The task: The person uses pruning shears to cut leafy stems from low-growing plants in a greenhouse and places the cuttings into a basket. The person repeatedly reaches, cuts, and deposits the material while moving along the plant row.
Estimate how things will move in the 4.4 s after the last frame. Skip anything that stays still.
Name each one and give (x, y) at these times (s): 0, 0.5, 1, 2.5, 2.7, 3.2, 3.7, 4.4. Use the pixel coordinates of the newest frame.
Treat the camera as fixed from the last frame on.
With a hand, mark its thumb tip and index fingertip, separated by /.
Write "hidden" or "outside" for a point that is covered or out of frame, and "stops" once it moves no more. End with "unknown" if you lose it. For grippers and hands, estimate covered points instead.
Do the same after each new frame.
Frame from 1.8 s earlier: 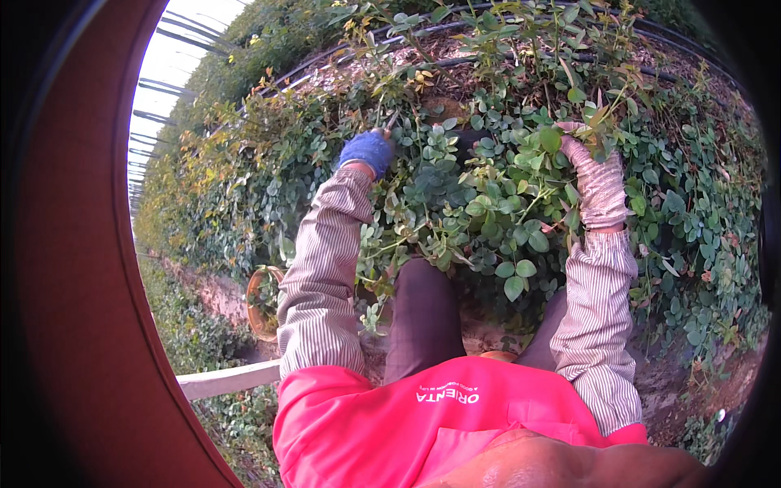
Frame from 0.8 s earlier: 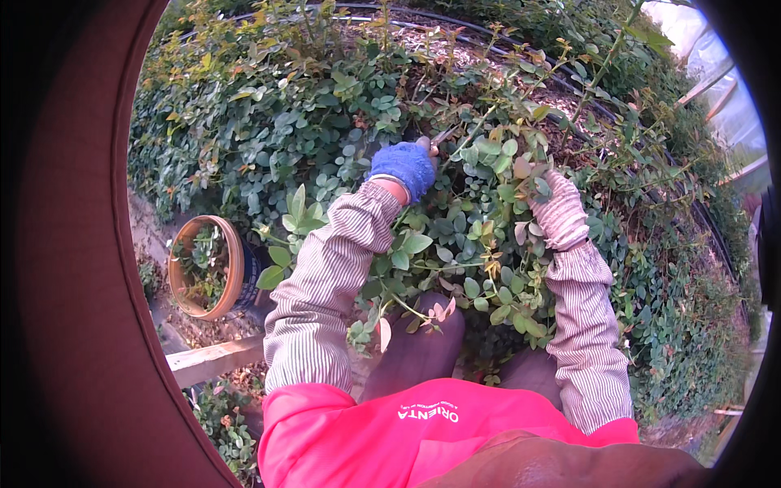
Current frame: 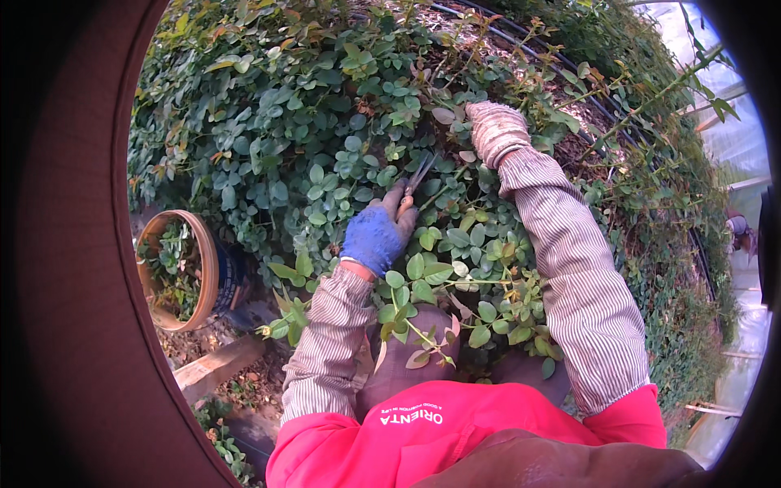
pruning shears: (412, 187) (411, 188) (408, 194) (486, 108) (476, 123) (477, 109) (482, 104) (480, 97)
left hand: (413, 211)/(398, 186) (408, 214)/(397, 193) (406, 218)/(394, 209) (470, 120)/(464, 111) (461, 139)/(455, 127) (469, 120)/(462, 111) (463, 121)/(456, 112) (479, 103)/(467, 107)
right hand: (481, 123)/(475, 113) (485, 132)/(495, 106) (484, 97)/(490, 77) (519, 188)/(516, 160) (518, 186)/(514, 162) (513, 179)/(511, 160) stops

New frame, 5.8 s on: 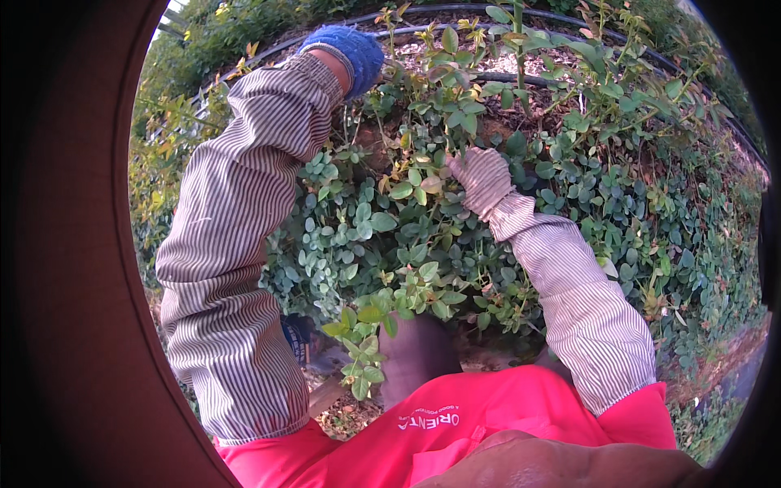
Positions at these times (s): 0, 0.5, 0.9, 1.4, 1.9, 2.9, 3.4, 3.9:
pruning shears: hidden hidden hidden hidden hidden (388, 189) (372, 159) (387, 148)
left hand: (367, 76)/(361, 65) (379, 63)/(373, 55) (392, 61)/(384, 53) (407, 61)/(398, 51) (397, 64)/(386, 53) (377, 196)/(371, 190) (369, 184)/(362, 163) (386, 157)/(376, 156)

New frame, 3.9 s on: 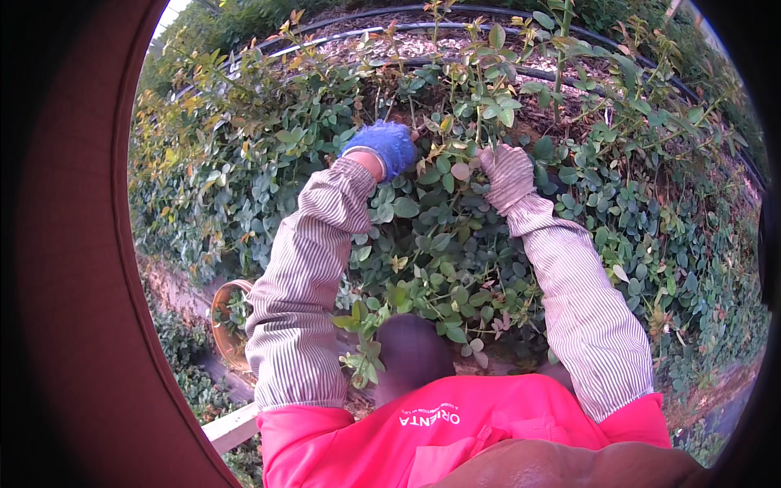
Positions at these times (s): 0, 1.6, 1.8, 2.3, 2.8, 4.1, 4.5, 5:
pruning shears: (415, 134) (401, 160) (402, 153) (405, 144) (409, 134) (374, 141) (396, 121) hidden
left hand: (414, 143)/(402, 142) (404, 168)/(401, 142) (408, 139)/(399, 129) (418, 146)/(409, 139) (412, 152)/(414, 141) (384, 156)/(382, 164) (392, 149)/(399, 138) (396, 142)/(392, 136)
right hand: (484, 166)/(483, 153) (472, 173)/(465, 161) (469, 169)/(461, 156) (472, 171)/(462, 157) (462, 160)/(482, 160) (471, 170)/(468, 158) (466, 160)/(488, 160) (481, 171)/(480, 153)

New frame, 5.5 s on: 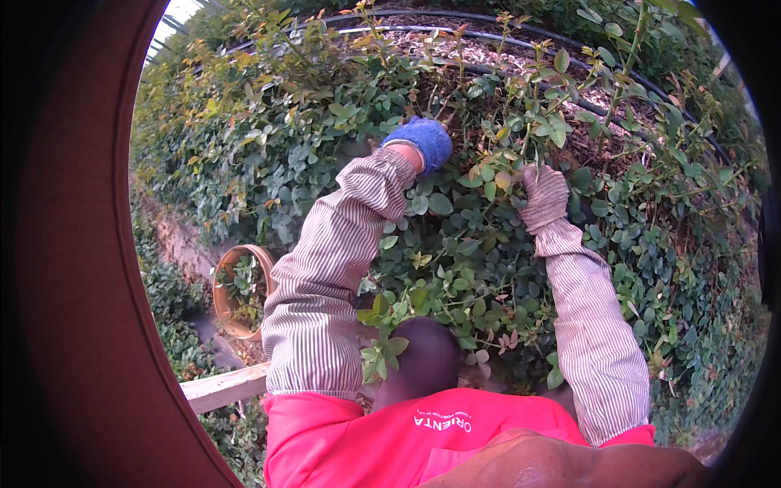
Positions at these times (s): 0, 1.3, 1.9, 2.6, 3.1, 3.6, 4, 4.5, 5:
pruning shears: hidden hidden (440, 121) (445, 121) (445, 128) (439, 116) (438, 121) (432, 140) (448, 132)
left hand: (440, 146)/(437, 141) (444, 140)/(442, 134) (440, 135)/(434, 135) (445, 137)/(442, 129) (445, 142)/(438, 141) (423, 155)/(431, 136) (436, 150)/(427, 147) (444, 153)/(434, 164) (429, 168)/(442, 148)

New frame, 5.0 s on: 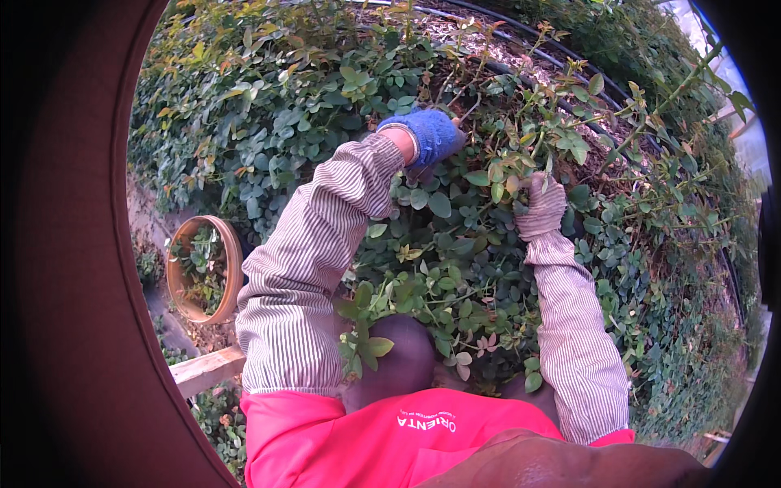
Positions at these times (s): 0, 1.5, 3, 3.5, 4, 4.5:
pruning shears: (456, 123) (466, 126) (460, 138) (420, 221) (408, 155) (382, 221)
left hand: (429, 157)/(446, 138) (457, 149)/(454, 140) (469, 136)/(468, 136) (417, 240)/(402, 218) (410, 164)/(398, 159) (379, 256)/(362, 226)
right hand: (515, 195)/(524, 179) (511, 173)/(520, 174) (514, 178)/(517, 169) (512, 195)/(518, 170) (510, 192)/(525, 172) (531, 190)/(542, 163)

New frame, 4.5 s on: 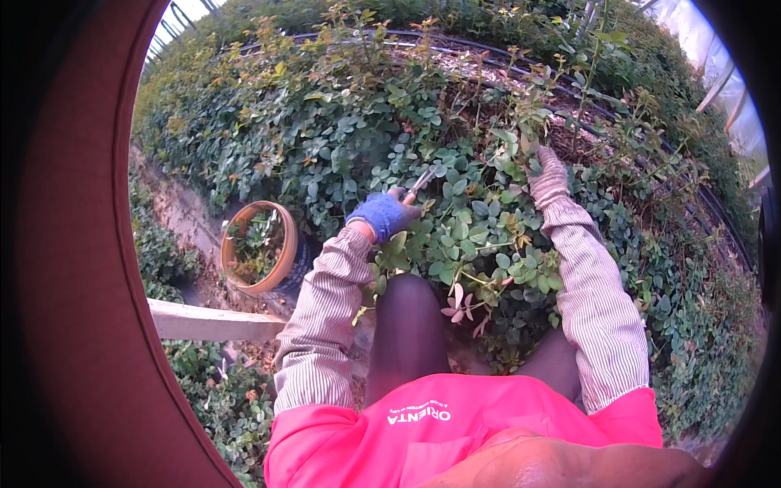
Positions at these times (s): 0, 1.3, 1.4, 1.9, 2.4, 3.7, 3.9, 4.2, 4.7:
pruning shears: (416, 189) (422, 124) (434, 118) (436, 116) (403, 151) (388, 150) (385, 152) stops
left hand: (415, 211)/(401, 197) (421, 120)/(425, 133) (435, 110)/(437, 123) (442, 107)/(440, 117) (409, 136)/(405, 146) (388, 141)/(398, 154) stops
right hand: (524, 167)/(529, 147) (458, 199)/(456, 183) (456, 190)/(456, 173) (468, 154)/(470, 151) (473, 145)/(467, 147) (421, 107)/(422, 90) (423, 101)/(420, 88) (426, 106)/(420, 94) (413, 129)/(402, 110)

